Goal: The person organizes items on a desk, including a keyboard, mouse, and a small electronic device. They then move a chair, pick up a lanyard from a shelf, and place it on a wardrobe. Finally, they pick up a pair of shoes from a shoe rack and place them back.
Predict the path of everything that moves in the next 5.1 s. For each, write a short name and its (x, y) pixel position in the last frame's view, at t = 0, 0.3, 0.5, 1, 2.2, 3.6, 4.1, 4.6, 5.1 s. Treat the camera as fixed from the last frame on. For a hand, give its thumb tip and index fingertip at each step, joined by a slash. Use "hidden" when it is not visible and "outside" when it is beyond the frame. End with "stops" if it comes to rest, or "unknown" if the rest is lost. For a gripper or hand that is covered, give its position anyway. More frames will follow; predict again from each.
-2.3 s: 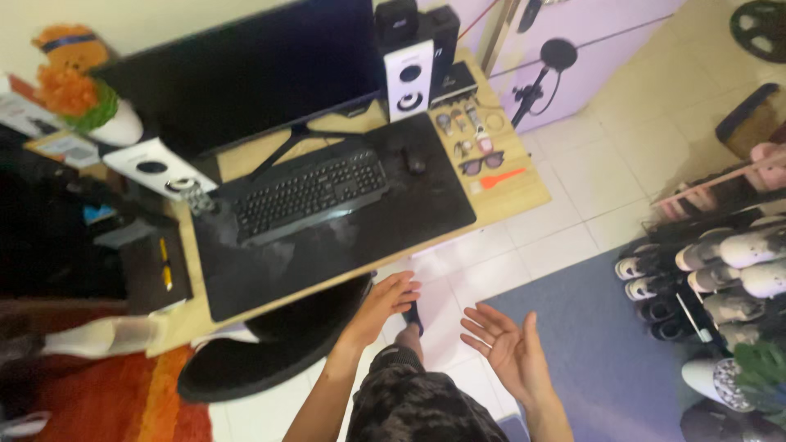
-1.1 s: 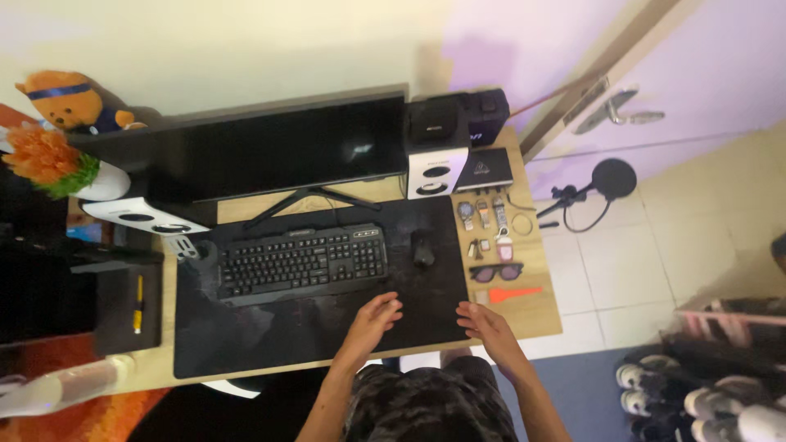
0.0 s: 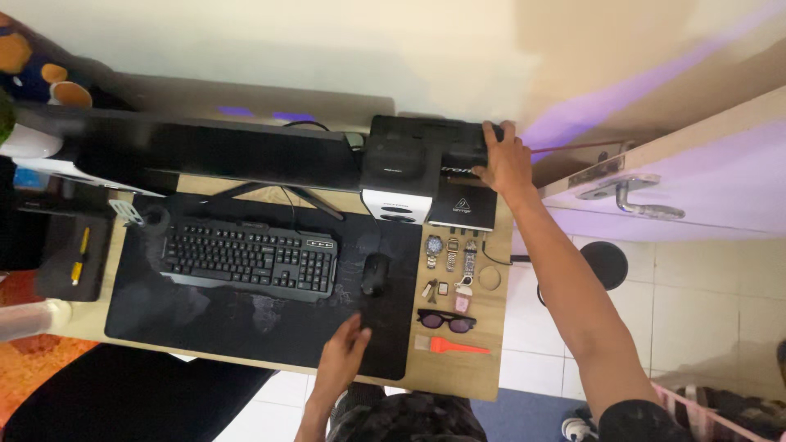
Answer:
black Alctron carrying case: (447, 145) (445, 145) (443, 145) (437, 144) (434, 145) (461, 146) (465, 148) (466, 149) (472, 150)
left hand: (366, 331)/(356, 316) (428, 271)/(423, 247) (488, 237)/(485, 209) (461, 145)/(451, 120) (464, 150)/(454, 143) (483, 153)/(476, 146) (487, 152)/(481, 146) (487, 175)/(489, 145) (457, 301)/(452, 280)
right hand: (476, 174)/(487, 123) (477, 170)/(486, 124) (478, 170)/(487, 125) (480, 171)/(489, 124) (482, 169)/(492, 122) (505, 172)/(521, 126) (510, 172)/(526, 126) (514, 175)/(529, 128) (529, 197)/(545, 166)

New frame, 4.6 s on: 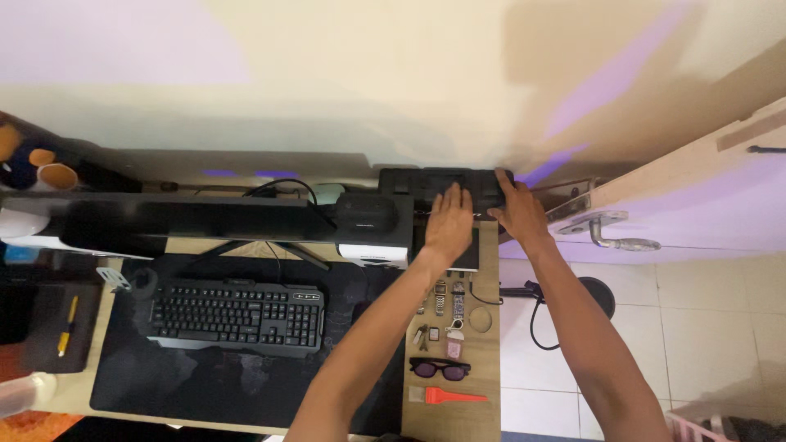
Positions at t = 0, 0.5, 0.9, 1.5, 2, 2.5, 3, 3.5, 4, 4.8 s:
left hand: (465, 218)/(463, 189) (444, 350)/(437, 328) (371, 370)/(366, 355) (350, 400)/(341, 381) (353, 405)/(343, 386) (352, 416)/(342, 396) (357, 407)/(347, 388) (366, 398)/(357, 380) (388, 384)/(378, 363) (427, 343)/(424, 327)
right hand: (492, 215)/(500, 169) (509, 236)/(521, 205) (486, 309)/(491, 290) (492, 384)/(495, 372) (492, 385)/(494, 373) (503, 328)/(503, 319) (489, 302)/(489, 299) (491, 298)/(491, 292) (495, 305)/(497, 300) (499, 305)/(500, 300)

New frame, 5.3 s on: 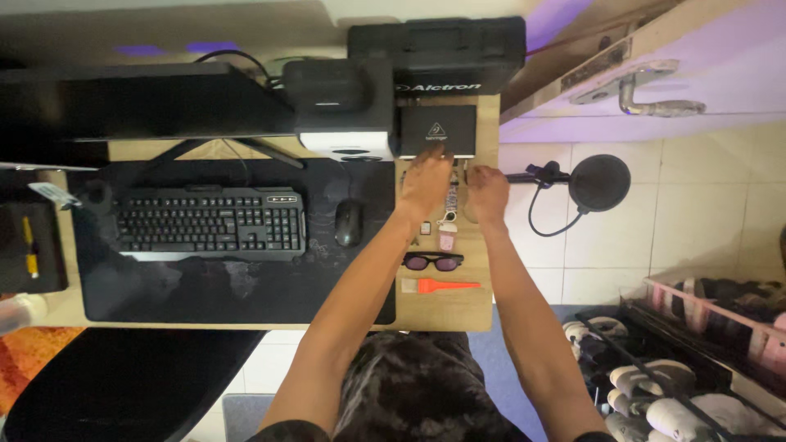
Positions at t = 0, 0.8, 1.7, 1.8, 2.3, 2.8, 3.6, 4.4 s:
left hand: (442, 174)/(448, 158) (453, 159)/(457, 139) (444, 172)/(449, 148) (444, 183)/(448, 158) (400, 252)/(394, 230) (355, 288)/(347, 269) (325, 327)/(321, 305) (316, 390)/(316, 364)
right hand: (473, 172)/(475, 167) (468, 164)/(469, 163) (464, 162)/(467, 163) (467, 165)/(468, 167) (484, 144)/(481, 134) (488, 145)/(487, 137) (437, 314)/(440, 304) (395, 388)/(398, 374)

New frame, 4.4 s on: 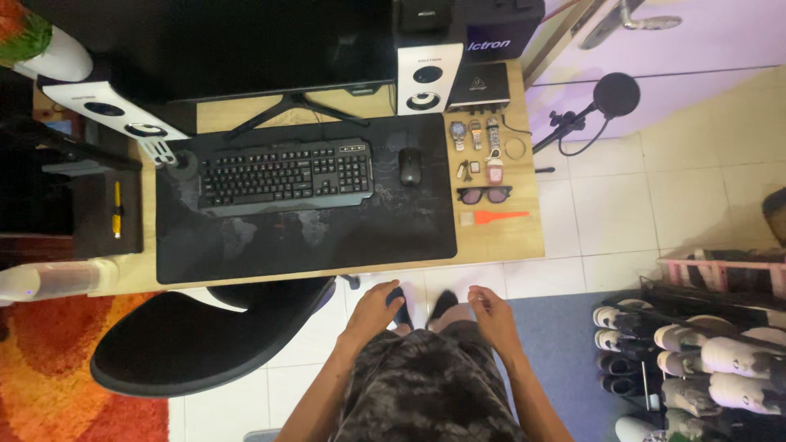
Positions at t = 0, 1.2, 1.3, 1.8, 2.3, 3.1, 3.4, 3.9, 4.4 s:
left hand: (400, 300)/(395, 281) (471, 362)/(458, 336) (461, 354)/(446, 335) (447, 384)/(433, 361) (410, 399)/(400, 373) (359, 419)/(352, 389) outside/(402, 408) (374, 428)/(369, 395) (350, 422)/(343, 394)
right hand: (472, 297)/(470, 290) (520, 346)/(514, 334) (520, 344)/(513, 332) (509, 350)/(502, 336) (448, 371)/(444, 353) (378, 403)/(374, 383) (384, 409)/(378, 391) (397, 409)/(398, 383) (403, 411)/(404, 389)

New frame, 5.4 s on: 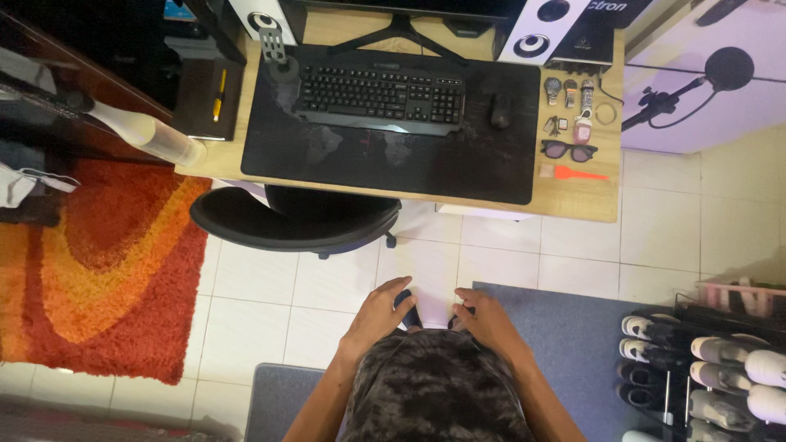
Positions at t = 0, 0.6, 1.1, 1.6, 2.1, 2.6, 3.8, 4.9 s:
black computer mouse: (501, 109) (501, 109) (501, 109) (501, 109) (501, 109) (501, 109) (515, 112) (493, 93)
left hand: (413, 298)/(408, 279) (549, 394)/(573, 348) unknown
right hand: (455, 307)/(458, 291) (465, 286)/(465, 269) (504, 240)/(503, 227) (530, 215)/(525, 201) (527, 199)/(523, 189) (514, 159)/(519, 151) (503, 127)/(533, 117) (463, 108)/(482, 103)

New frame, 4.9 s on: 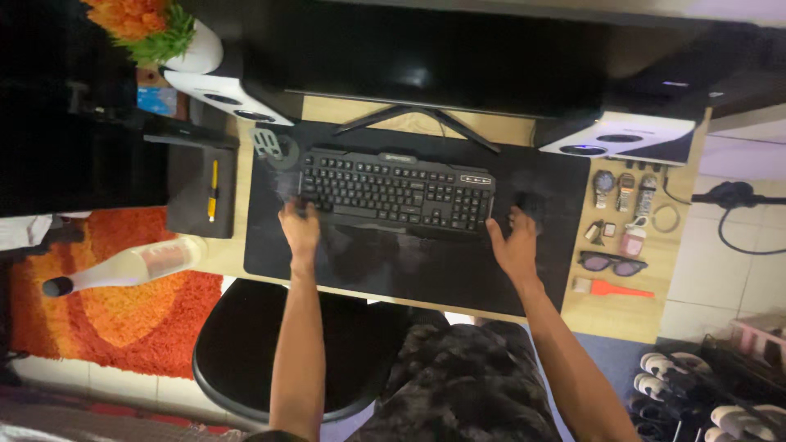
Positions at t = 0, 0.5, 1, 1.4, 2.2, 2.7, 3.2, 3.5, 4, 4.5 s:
left hand: (313, 206)/(304, 200) (302, 197)/(298, 192) (297, 199)/(293, 195) (296, 200)/(288, 194) (302, 204)/(287, 191) (304, 206)/(286, 192) (306, 205)/(286, 191) (308, 205)/(287, 190) (296, 208)/(288, 203) (295, 210)/(288, 203)
right hand: (490, 221)/(515, 208) (467, 223)/(486, 211) (461, 225)/(480, 211) (461, 224)/(483, 211) (512, 232)/(549, 218) (507, 234)/(544, 221) (507, 233)/(543, 220) (505, 235)/(544, 221) (488, 241)/(509, 229) (465, 247)/(483, 230)

